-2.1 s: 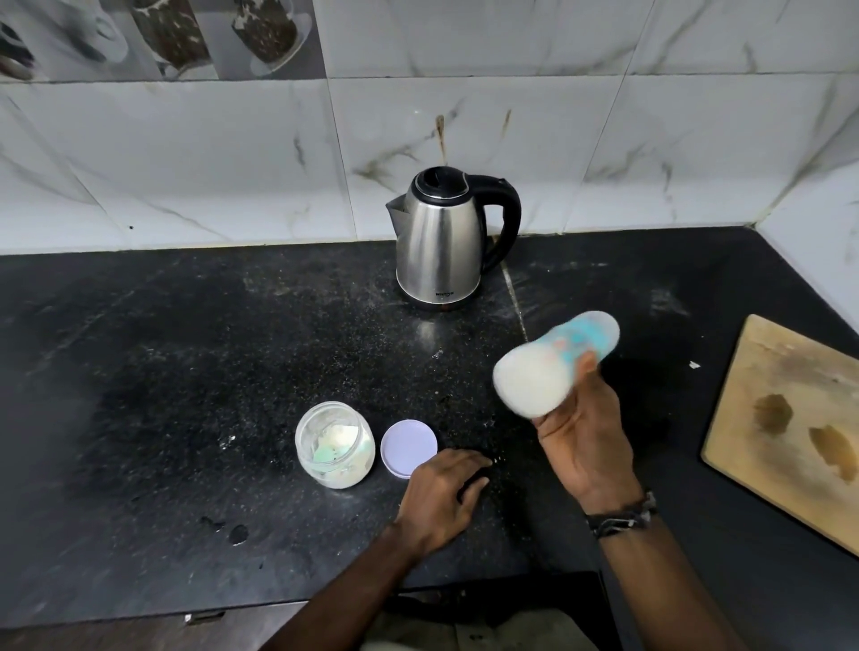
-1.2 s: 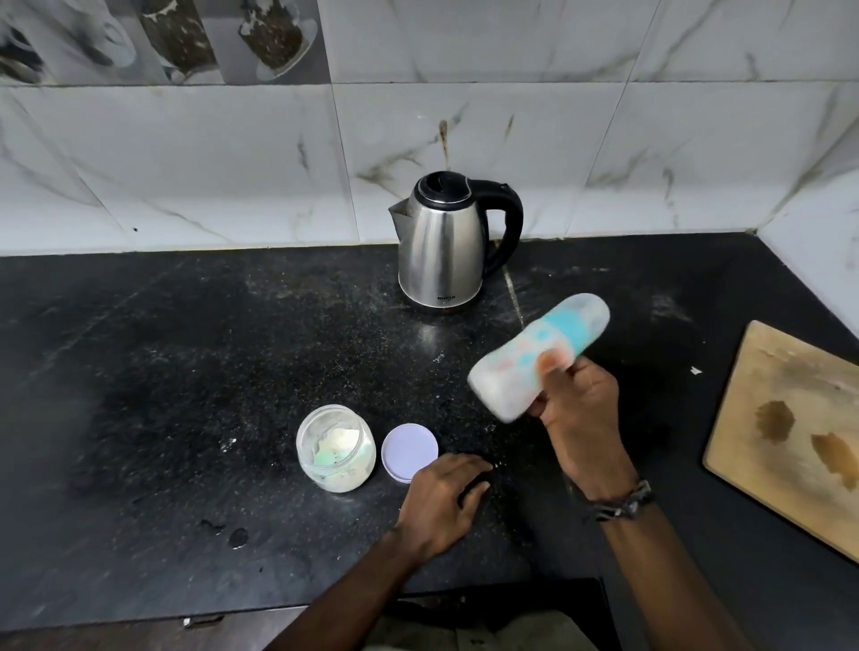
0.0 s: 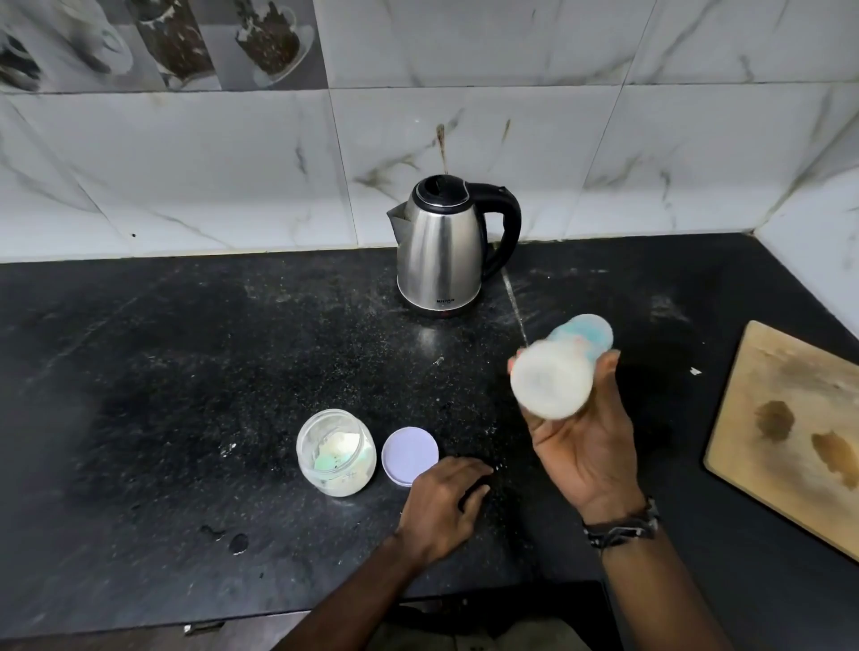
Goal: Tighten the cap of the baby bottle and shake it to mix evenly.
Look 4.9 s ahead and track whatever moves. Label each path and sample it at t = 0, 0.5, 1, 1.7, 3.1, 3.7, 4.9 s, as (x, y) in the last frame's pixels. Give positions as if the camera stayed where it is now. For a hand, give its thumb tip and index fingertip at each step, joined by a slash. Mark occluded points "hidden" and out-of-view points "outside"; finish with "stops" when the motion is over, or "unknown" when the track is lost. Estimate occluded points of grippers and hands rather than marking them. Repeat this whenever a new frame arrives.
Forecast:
baby bottle with turquoise collar: (562, 366) (560, 374) (544, 387) (542, 381) (561, 386) (589, 373) (546, 401)
right hand: (587, 369)/(537, 344) (580, 381)/(533, 359) (570, 391)/(522, 370) (556, 389)/(533, 365) (580, 396)/(538, 372) (586, 381)/(566, 366) (559, 404)/(531, 384)

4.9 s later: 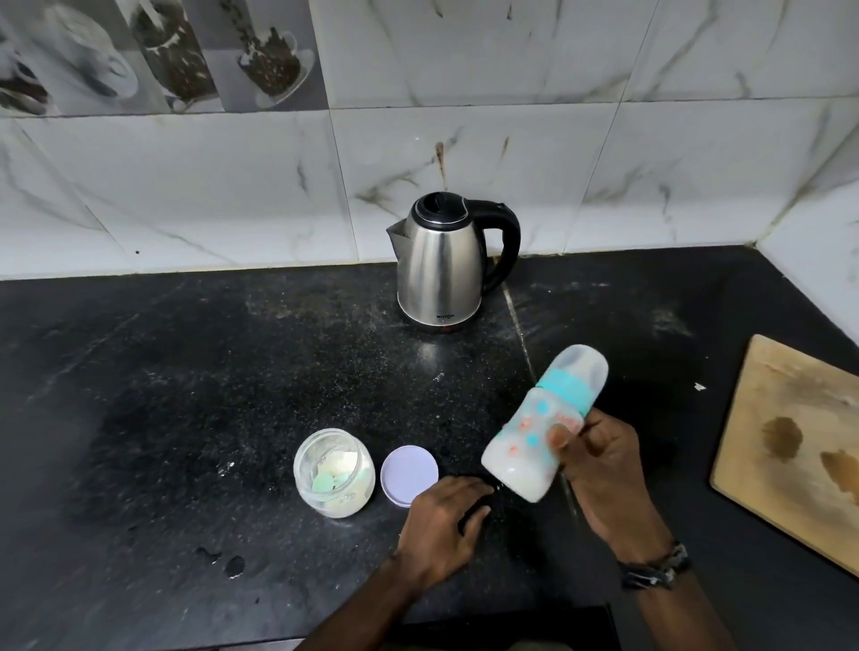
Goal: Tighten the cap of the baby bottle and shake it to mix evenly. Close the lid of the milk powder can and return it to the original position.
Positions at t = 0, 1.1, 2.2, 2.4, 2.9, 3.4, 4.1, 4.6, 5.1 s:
baby bottle with turquoise collar: (545, 423) (484, 323) (474, 327) stops
clear milk powder jar: (334, 474) (334, 474) (334, 474) (334, 474) (334, 474) (330, 474) (369, 484) (387, 489) (393, 488)
round lavender lid: (409, 475) (409, 475) (409, 475) (409, 475) (410, 474) (399, 416) (368, 461) (381, 479) (391, 479)
left hand: (486, 509)/(494, 490) (486, 505)/(492, 490) (469, 495)/(473, 487) (437, 495)/(440, 489) (353, 516)/(330, 537) (380, 506)/(296, 452) (404, 503)/(342, 442) (421, 512)/(363, 444) (420, 512)/(374, 448)
right hand: (557, 427)/(530, 404) (463, 344)/(486, 318) (494, 389)/(489, 377) (432, 446)/(443, 437) (392, 502)/(399, 434) (388, 435)/(418, 410) (387, 488)/(329, 441) (390, 510)/(341, 450) (411, 516)/(347, 477)

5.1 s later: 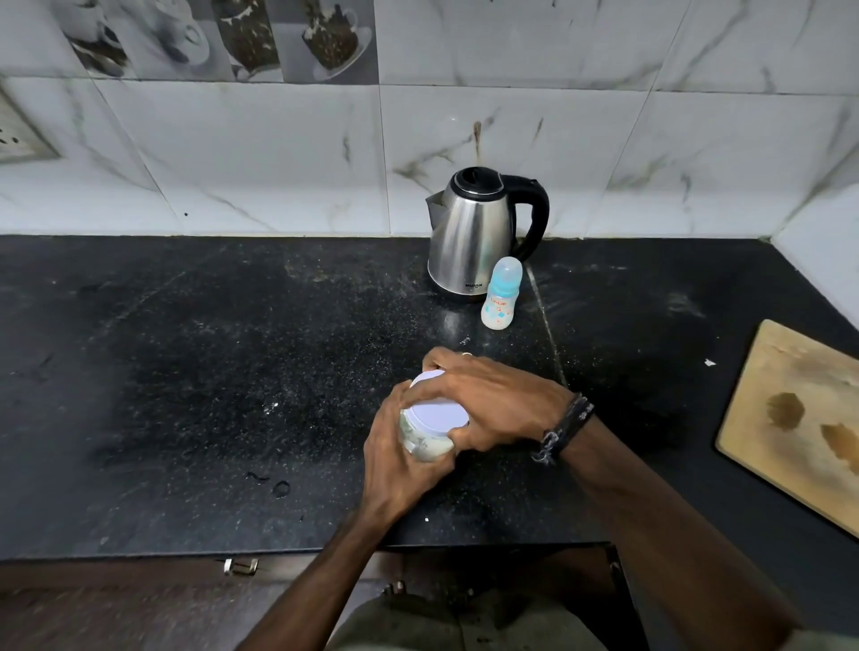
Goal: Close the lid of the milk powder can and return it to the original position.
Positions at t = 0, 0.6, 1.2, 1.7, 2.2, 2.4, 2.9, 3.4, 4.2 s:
clear milk powder jar: (429, 423) (440, 419) (434, 417) (438, 418) (450, 426) (444, 417) (445, 408) (439, 359) (450, 300)
round lavender lid: (438, 401) (446, 402) (443, 397) (445, 394) (461, 407) (456, 401) (456, 389) (441, 339) (451, 281)
left hand: (453, 445)/(412, 389) (474, 440)/(422, 382) (467, 437)/(412, 377) (466, 449)/(429, 371) (459, 462)/(450, 390) (475, 450)/(437, 373) (475, 428)/(431, 369) (470, 384)/(416, 335) (475, 324)/(429, 283)
right hand: (451, 439)/(396, 402) (421, 360)/(466, 374) (423, 422)/(430, 359) (413, 416)/(458, 374) (436, 443)/(442, 378) (429, 420)/(444, 370) (429, 407)/(446, 364) (495, 340)/(490, 328) (504, 340)/(494, 338)

